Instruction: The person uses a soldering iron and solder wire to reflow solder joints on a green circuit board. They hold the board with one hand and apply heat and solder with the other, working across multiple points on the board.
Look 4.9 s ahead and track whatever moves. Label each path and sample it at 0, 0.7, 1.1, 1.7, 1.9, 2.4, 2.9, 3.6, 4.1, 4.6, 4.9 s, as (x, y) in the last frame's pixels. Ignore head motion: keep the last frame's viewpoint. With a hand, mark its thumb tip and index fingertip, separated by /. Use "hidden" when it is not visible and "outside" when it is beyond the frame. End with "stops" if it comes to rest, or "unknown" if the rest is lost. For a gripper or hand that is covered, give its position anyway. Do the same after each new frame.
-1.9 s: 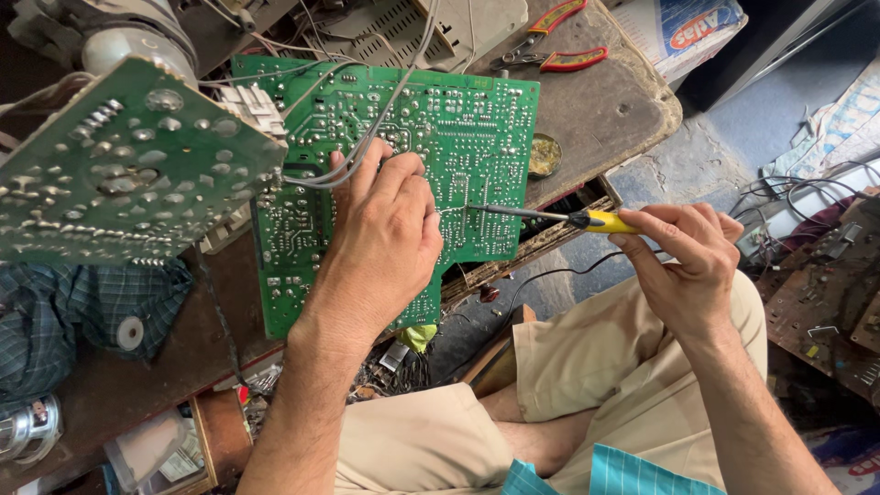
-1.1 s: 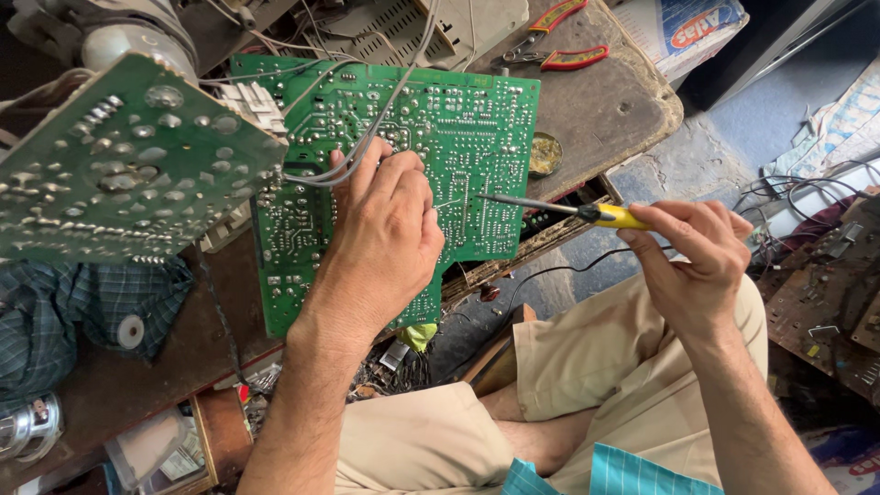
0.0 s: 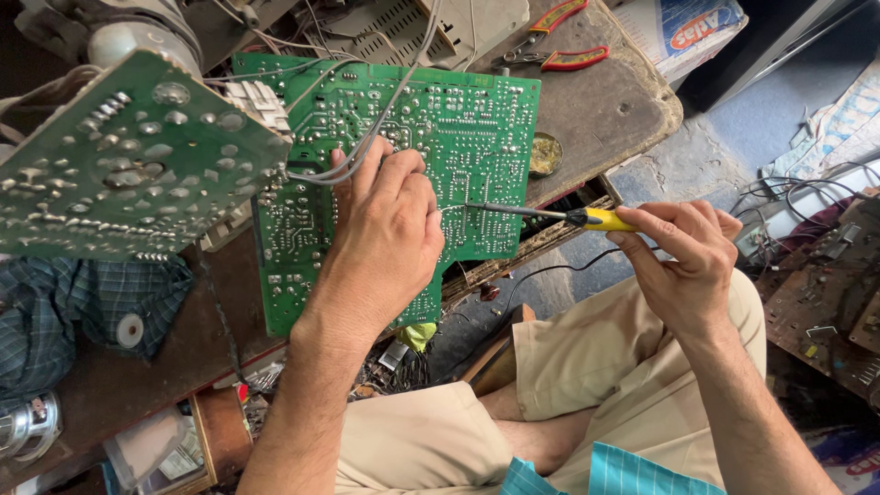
yellow-handled soldering iron: (576, 217) (584, 217) (595, 254) (576, 247) (572, 247) (567, 246) (573, 249) (571, 249) (566, 251) (576, 253) (569, 255)
right hand: (609, 234)/(621, 211) (618, 233)/(629, 211) (624, 297)/(638, 256) (608, 276)/(620, 251) (604, 273)/(614, 250) (598, 273)/(608, 248) (604, 276)/(614, 253) (603, 278)/(614, 253) (596, 279)/(608, 253) (606, 281)/(618, 256) (601, 282)/(613, 258)

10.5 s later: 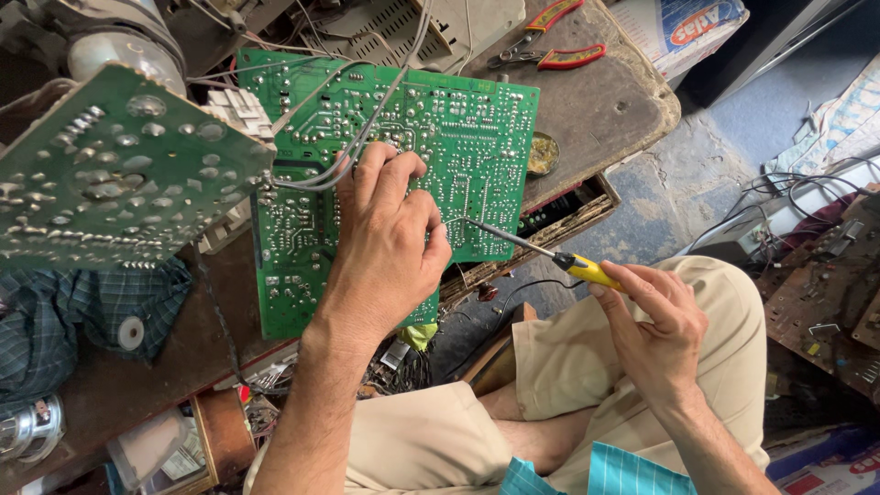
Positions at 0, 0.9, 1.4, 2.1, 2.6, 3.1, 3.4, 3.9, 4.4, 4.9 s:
yellow-handled soldering iron: (564, 260) (587, 248) (575, 246) (570, 246) (570, 244) (575, 248) (573, 247) (568, 248) (585, 240) (573, 252)
right hand: (597, 289)/(607, 264) (625, 272)/(634, 249) (615, 270)/(622, 246) (608, 270)/(614, 246) (610, 268)/(617, 246) (615, 271)/(620, 249) (611, 274)/(617, 248) (607, 272)/(614, 249) (620, 264)/(630, 243) (611, 275)/(618, 251)

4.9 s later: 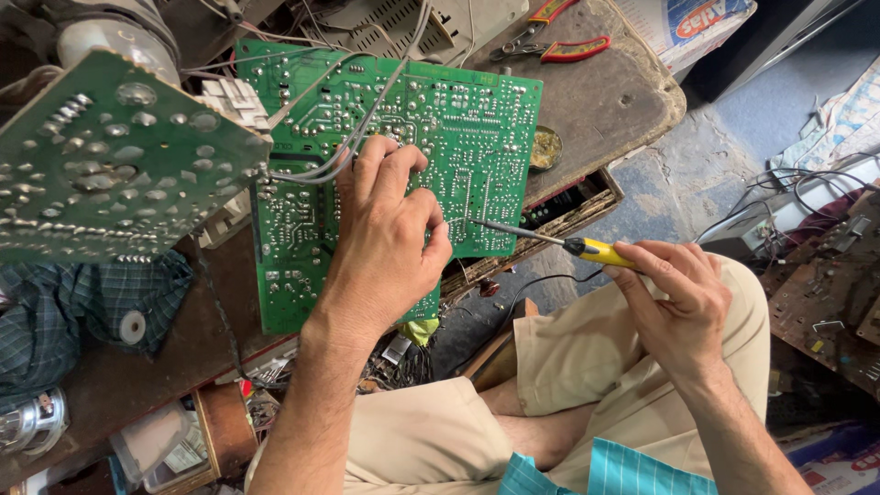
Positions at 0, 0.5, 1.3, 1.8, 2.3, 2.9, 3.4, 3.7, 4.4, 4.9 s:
yellow-handled soldering iron: (575, 246) (571, 244) (569, 243) (595, 234) (536, 208) (542, 173) (572, 230) (620, 244) (594, 257) (583, 236)
thin solder wire: (454, 220) (455, 219) (454, 218) (451, 218) (460, 250) (458, 249) (433, 220) (440, 213) (448, 199) (465, 193)
large green circuit board: (390, 179) (390, 179) (390, 179) (390, 179) (390, 179) (390, 179) (380, 194) (385, 191) (381, 172) (395, 159)
left hand: (438, 227)/(428, 227) (440, 224)/(430, 224) (438, 225)/(429, 225) (436, 221)/(428, 221) (445, 256)/(431, 245) (443, 252)/(421, 247) (415, 239)/(400, 237) (421, 232)/(407, 233) (429, 215)/(417, 217) (448, 204)/(432, 207)
right hand: (613, 270)/(620, 246) (609, 268)/(616, 244) (608, 268)/(614, 243) (625, 263)/(636, 236) (499, 279)/(520, 249) (481, 242)/(508, 219) (567, 290)/(580, 255) (628, 297)/(646, 262) (624, 289)/(635, 263) (610, 263)/(628, 242)

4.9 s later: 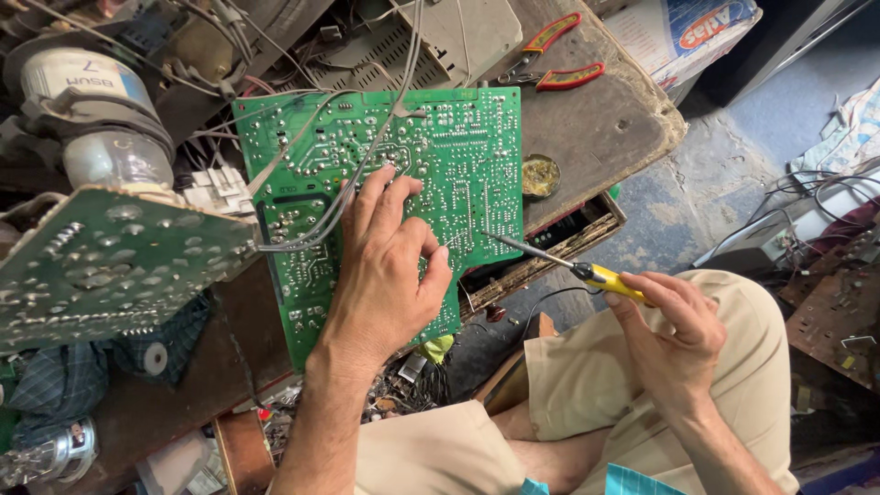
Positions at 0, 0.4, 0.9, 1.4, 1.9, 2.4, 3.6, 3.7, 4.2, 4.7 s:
yellow-handled soldering iron: (583, 271) (577, 273) (568, 276) (570, 276) (566, 276) (563, 278) (567, 276) (565, 276) (564, 277) (575, 272)
right hand: (612, 298)/(629, 277) (605, 299)/(618, 277) (595, 303)/(609, 280) (597, 303)/(609, 280) (593, 302)/(605, 281) (591, 303)/(602, 282) (594, 302)/(606, 281) (593, 304)/(604, 281) (591, 303)/(603, 280) (600, 298)/(613, 278)

